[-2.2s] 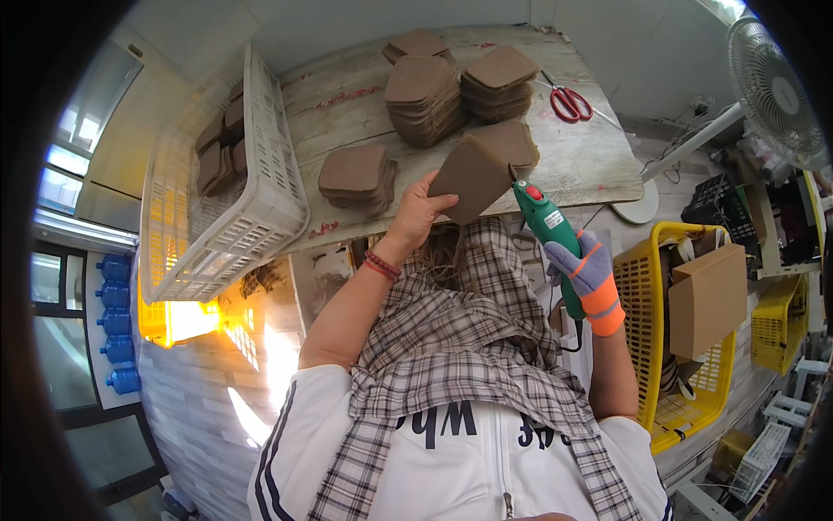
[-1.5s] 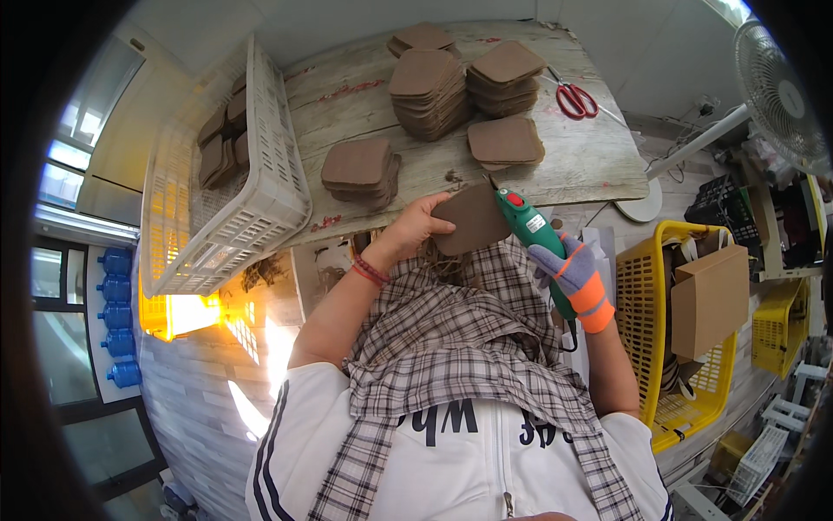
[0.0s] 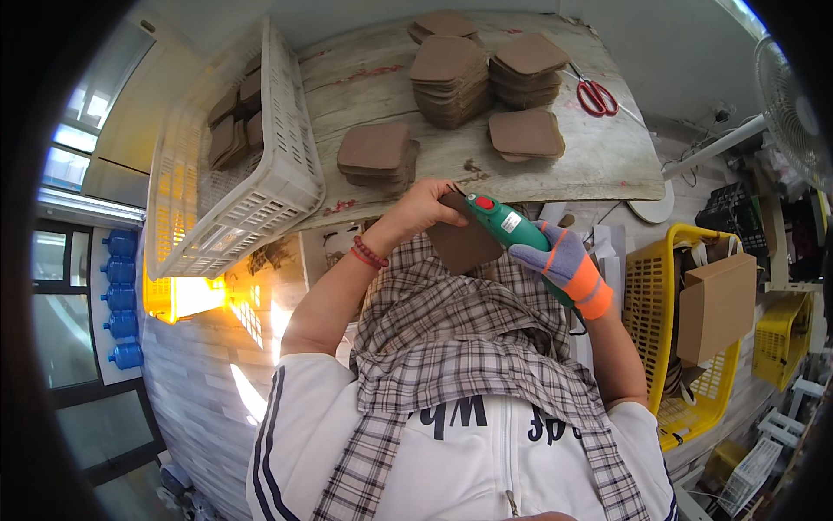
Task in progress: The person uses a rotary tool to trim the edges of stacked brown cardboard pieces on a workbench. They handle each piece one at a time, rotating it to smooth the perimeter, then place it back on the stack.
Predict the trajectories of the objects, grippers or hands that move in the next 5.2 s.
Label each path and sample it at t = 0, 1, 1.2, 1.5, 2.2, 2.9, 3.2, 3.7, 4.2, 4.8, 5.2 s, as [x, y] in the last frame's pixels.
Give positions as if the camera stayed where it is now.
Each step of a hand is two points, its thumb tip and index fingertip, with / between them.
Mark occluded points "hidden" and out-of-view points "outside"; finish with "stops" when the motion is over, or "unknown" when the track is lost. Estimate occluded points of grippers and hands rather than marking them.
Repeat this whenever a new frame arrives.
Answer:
green electric trimming tool: [518, 233] [572, 250] [571, 245] [567, 220] [559, 201] [569, 202] [567, 202] [566, 228] [552, 223] [546, 239] [535, 238]
brown rounded cardboard piece: [465, 234] [372, 144] stops
brown rounded cardboard piece: [525, 132] [532, 132] [532, 131] [490, 107] [491, 125] [489, 154] [495, 160] [480, 178] [481, 206] [453, 199] [458, 218]
left hand: [464, 220]/[468, 205] [509, 143]/[503, 113] [506, 143]/[494, 125] [487, 121]/[475, 111] [493, 144]/[486, 130] [483, 172]/[480, 150] [490, 177]/[489, 155] [464, 188]/[472, 166] [466, 209]/[475, 189] [445, 182]/[441, 172] [460, 202]/[459, 190]
right hand: [512, 248]/[519, 240] [565, 260]/[569, 261] [565, 255]/[569, 258] [559, 231]/[562, 230] [547, 213]/[553, 210] [559, 214]/[564, 217] [559, 214]/[561, 217] [560, 247]/[564, 237] [546, 239]/[550, 233] [542, 257]/[545, 249] [531, 256]/[536, 247]

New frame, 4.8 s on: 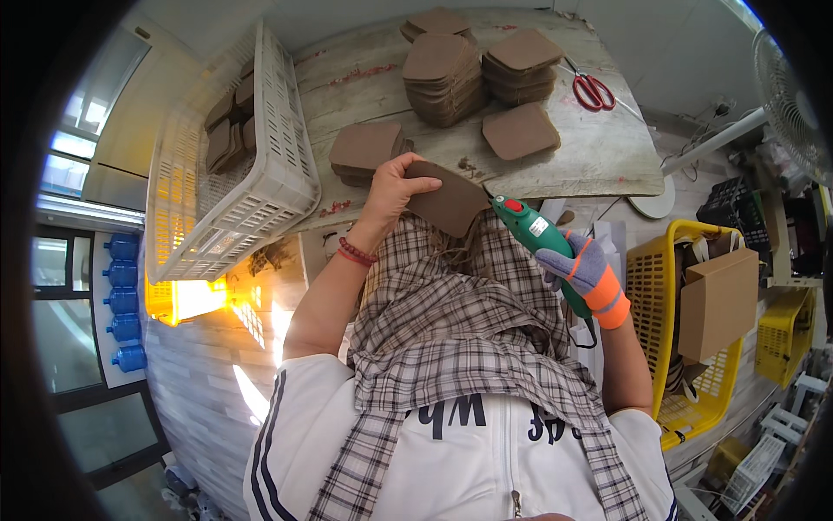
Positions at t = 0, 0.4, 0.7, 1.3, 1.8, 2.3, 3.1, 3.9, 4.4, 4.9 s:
green electric trimming tool: [541, 237] [530, 236] [521, 231] [525, 235] [531, 225] [565, 241] [567, 246] [554, 218] [561, 206] [574, 204]
brown rounded cardboard piece: [446, 198] [453, 217] [459, 230] [431, 203] [362, 142] stops
brown rounded cardboard piece: [521, 130] [521, 130] [521, 130] [521, 130] [521, 130] [535, 127] [538, 147] [479, 123] [505, 145] [511, 165]
left hand: [439, 181]/[434, 171] [455, 200]/[453, 189] [460, 215]/[462, 200] [429, 188]/[422, 172] [349, 126]/[343, 116] [499, 142]/[490, 117] [504, 163]/[496, 141] [479, 143]/[465, 127] [506, 166]/[497, 145] [502, 184]/[496, 158]
right hand: [538, 255]/[541, 246] [526, 254]/[532, 245] [515, 249]/[525, 242] [520, 254]/[528, 243] [526, 242]/[532, 233] [556, 255]/[561, 255] [559, 257]/[564, 261] [544, 231]/[550, 229] [548, 217]/[554, 219] [564, 219]/[569, 219]

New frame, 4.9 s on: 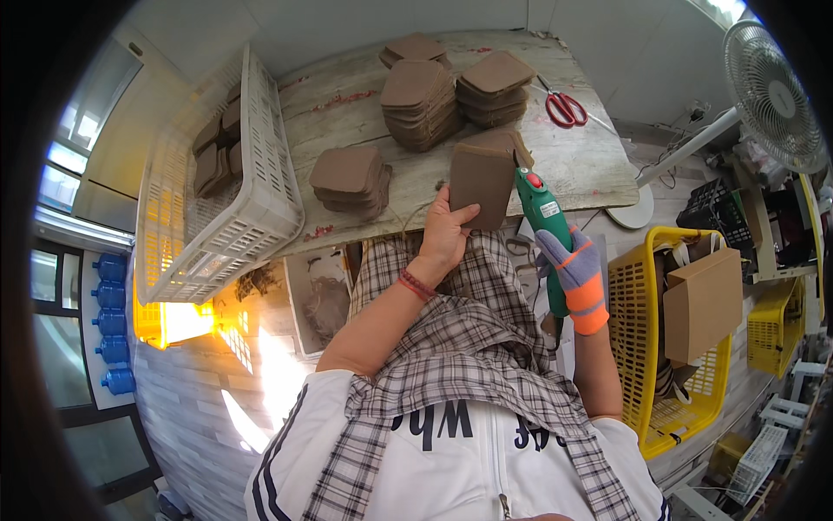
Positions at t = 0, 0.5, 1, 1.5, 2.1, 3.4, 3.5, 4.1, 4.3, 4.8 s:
green electric trimming tool: [548, 220] [541, 250] [527, 247] [520, 260] [506, 264] [499, 254] [498, 248] [539, 252] stops
brown rounded cardboard piece: [480, 186] [458, 207] [458, 234] [427, 229] [444, 254] [426, 241] [425, 238] [343, 168] stops
brown rounded cardboard piece: [508, 141] [508, 141] [508, 141] [508, 141] [508, 141] [508, 141] [508, 141] [508, 141] [500, 156] [489, 161]
left hand: [478, 205]/[471, 180] [442, 220]/[452, 196] [444, 244]/[453, 220] [421, 212]/[416, 202] [443, 241]/[447, 203] [426, 228]/[422, 174] [416, 217]/[410, 166] [433, 160]/[428, 129] [480, 172]/[475, 139] [475, 176]/[468, 165]
right hand: [538, 235]/[543, 234] [534, 268]/[542, 255] [520, 265]/[525, 257] [516, 278]/[520, 271] [501, 282]/[509, 271] [496, 274]/[503, 260] [493, 267]/[501, 257] [533, 267]/[538, 264] stops

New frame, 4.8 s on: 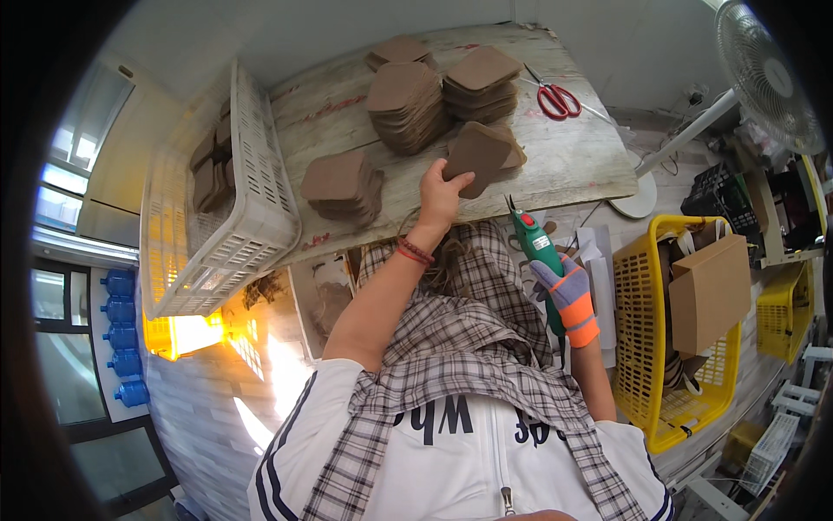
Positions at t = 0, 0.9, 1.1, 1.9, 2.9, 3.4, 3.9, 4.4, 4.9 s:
green electric trimming tool: [541, 253] [535, 222] [542, 213] [536, 250] [518, 262] [507, 264] [490, 243] [532, 253] [540, 264]
brown rounded cardboard piece: [476, 160] [466, 164] [478, 180] [450, 214] [416, 237] [426, 249] [402, 250] [324, 179] [324, 179]
brown rounded cardboard piece: [514, 151] [514, 151] [514, 151] [514, 151] [514, 151] [514, 151] [514, 151] [514, 151] [495, 150]
left hand: [469, 175]/[462, 164] [473, 178]/[468, 164] [482, 193]/[478, 177] [442, 224]/[449, 203] [413, 223]/[412, 210] [431, 232]/[430, 220] [406, 220]/[410, 197] [367, 148]/[360, 125] [475, 165]/[469, 129]
right hand: [533, 264]/[540, 264] [525, 234]/[531, 237] [531, 226]/[536, 229] [529, 266]/[537, 253] [513, 280]/[520, 272] [501, 282]/[508, 270] [486, 260]/[491, 251] [526, 266]/[531, 263] [533, 275]/[538, 276]

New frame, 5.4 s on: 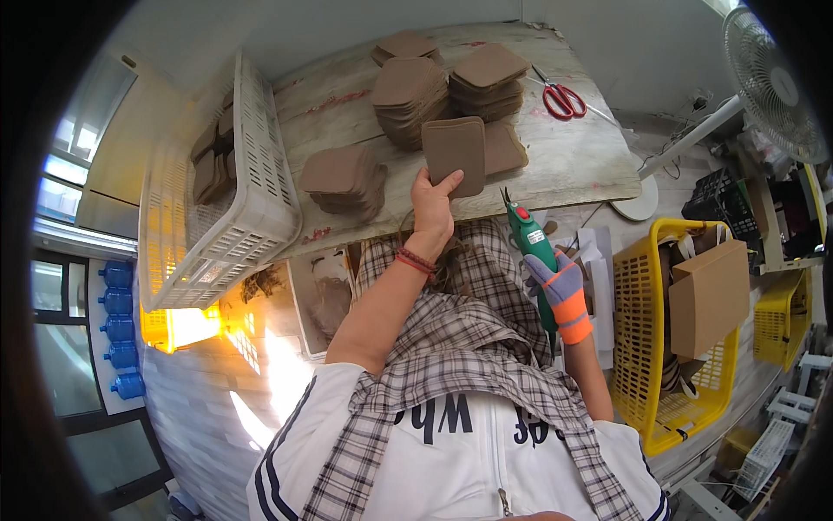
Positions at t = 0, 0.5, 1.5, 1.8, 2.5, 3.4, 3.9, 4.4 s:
green electric trimming tool: [536, 247] [528, 234] [548, 240] [539, 252] [526, 255] [511, 261] [510, 245] [538, 253]
brown rounded cardboard piece: [454, 156] [453, 157] [463, 197] [459, 219] [438, 235] [444, 254] [376, 214] [326, 173]
left hand: [460, 171]/[450, 165] [463, 174]/[456, 160] [451, 213]/[457, 191] [445, 230]/[456, 208] [426, 229]/[429, 215] [446, 239]/[446, 228] [371, 197]/[370, 171] [388, 147]/[381, 120]
right hand: [527, 258]/[533, 257] [518, 246]/[523, 241] [542, 255]/[547, 250] [532, 270]/[540, 259] [522, 272]/[525, 266] [505, 279]/[511, 269] [503, 262]/[506, 251] [531, 267]/[536, 266]

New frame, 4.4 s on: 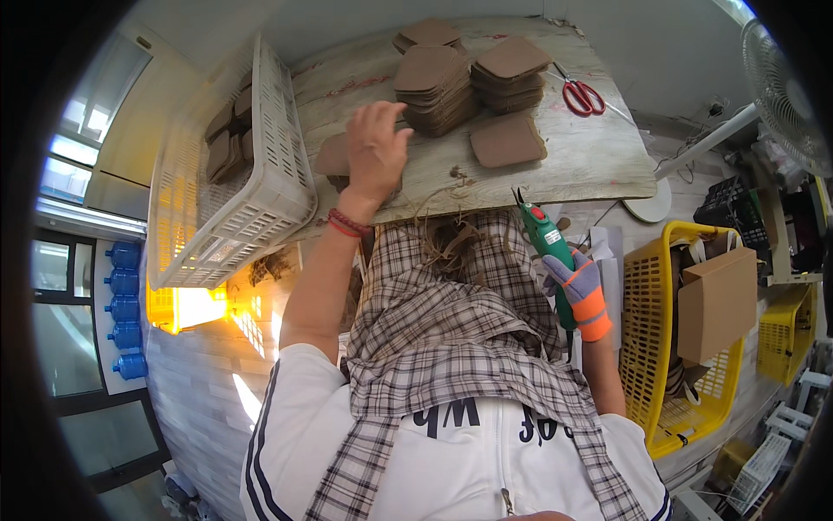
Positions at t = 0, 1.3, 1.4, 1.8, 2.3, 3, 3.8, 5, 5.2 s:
green electric trimming tool: [552, 246] [547, 225] [549, 220] [565, 207] [564, 242] [547, 242] [535, 252] [521, 252] [514, 246]
brown rounded cardboard piece: [506, 139] [478, 136] [486, 145] [508, 171] [481, 188] [464, 218] [454, 226] [428, 225] [435, 232]
left hand: [406, 133]/[400, 105] [484, 155]/[477, 141] [491, 162]/[485, 147] [508, 189]/[503, 171] [466, 198]/[473, 178] [454, 213]/[456, 196] [452, 210]/[451, 198] [436, 211]/[432, 156] [441, 218]/[440, 164]
right hand: [545, 260]/[550, 259] [537, 235]/[541, 236] [538, 233]/[543, 234] [554, 219]/[558, 221] [556, 257]/[563, 249] [538, 255]/[543, 250] [527, 272]/[536, 262] [515, 271]/[523, 257] [506, 265]/[516, 251]

